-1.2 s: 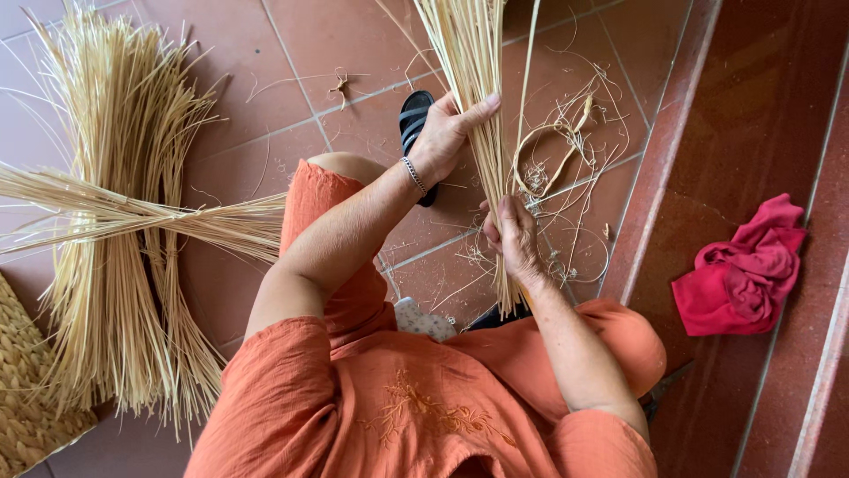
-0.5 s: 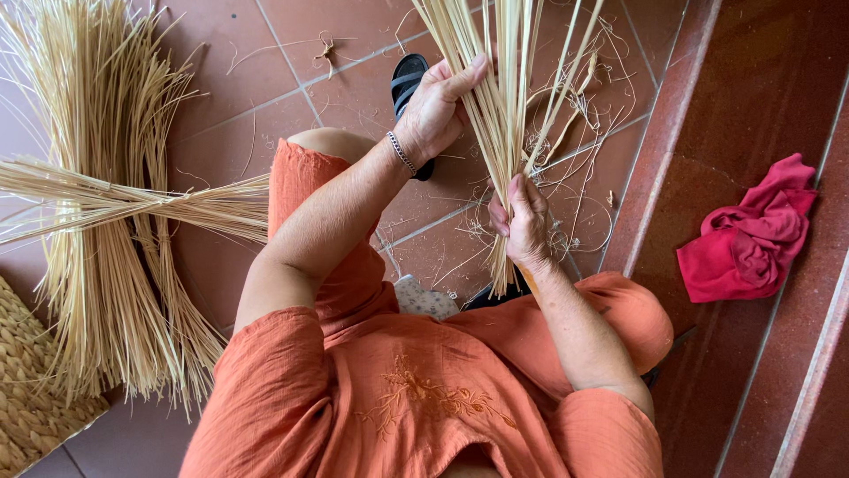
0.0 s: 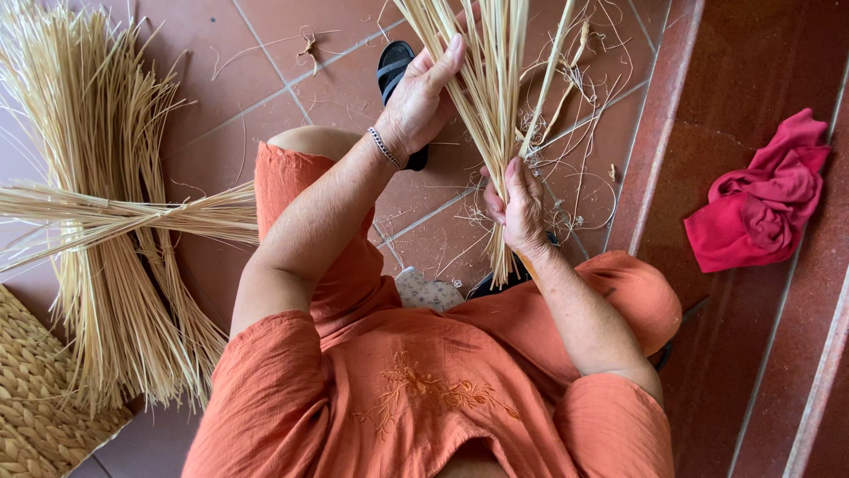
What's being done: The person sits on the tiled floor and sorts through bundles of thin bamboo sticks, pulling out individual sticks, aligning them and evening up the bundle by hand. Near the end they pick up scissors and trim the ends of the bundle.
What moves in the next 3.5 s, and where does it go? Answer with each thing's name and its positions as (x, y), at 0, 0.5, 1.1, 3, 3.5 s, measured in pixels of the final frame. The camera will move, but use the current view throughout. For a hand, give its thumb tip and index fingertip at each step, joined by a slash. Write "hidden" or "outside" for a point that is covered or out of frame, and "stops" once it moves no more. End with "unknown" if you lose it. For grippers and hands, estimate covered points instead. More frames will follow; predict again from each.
bundle of thin bamboo sticks: (488, 96) (453, 132) (442, 138) hidden (473, 55)
left hand: (452, 45)/(475, 27) (460, 114)/(482, 96) (478, 149)/(479, 142) unknown
right hand: (519, 162)/(484, 173) (453, 194)/(442, 193) (412, 171)/(421, 169) (494, 170)/(494, 171) (495, 131)/(494, 135)

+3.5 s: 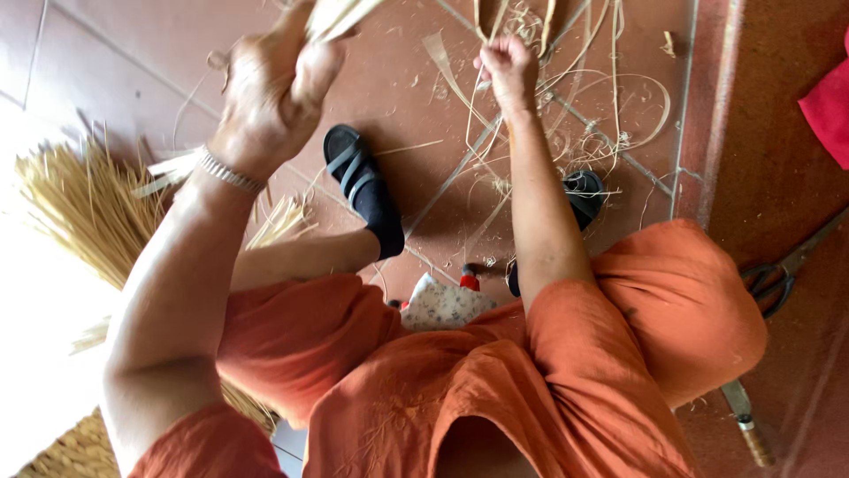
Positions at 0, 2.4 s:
black-handled scissors: (789, 266) (752, 234)
right hand: (478, 34)/(480, 41) (724, 250)/(779, 244)

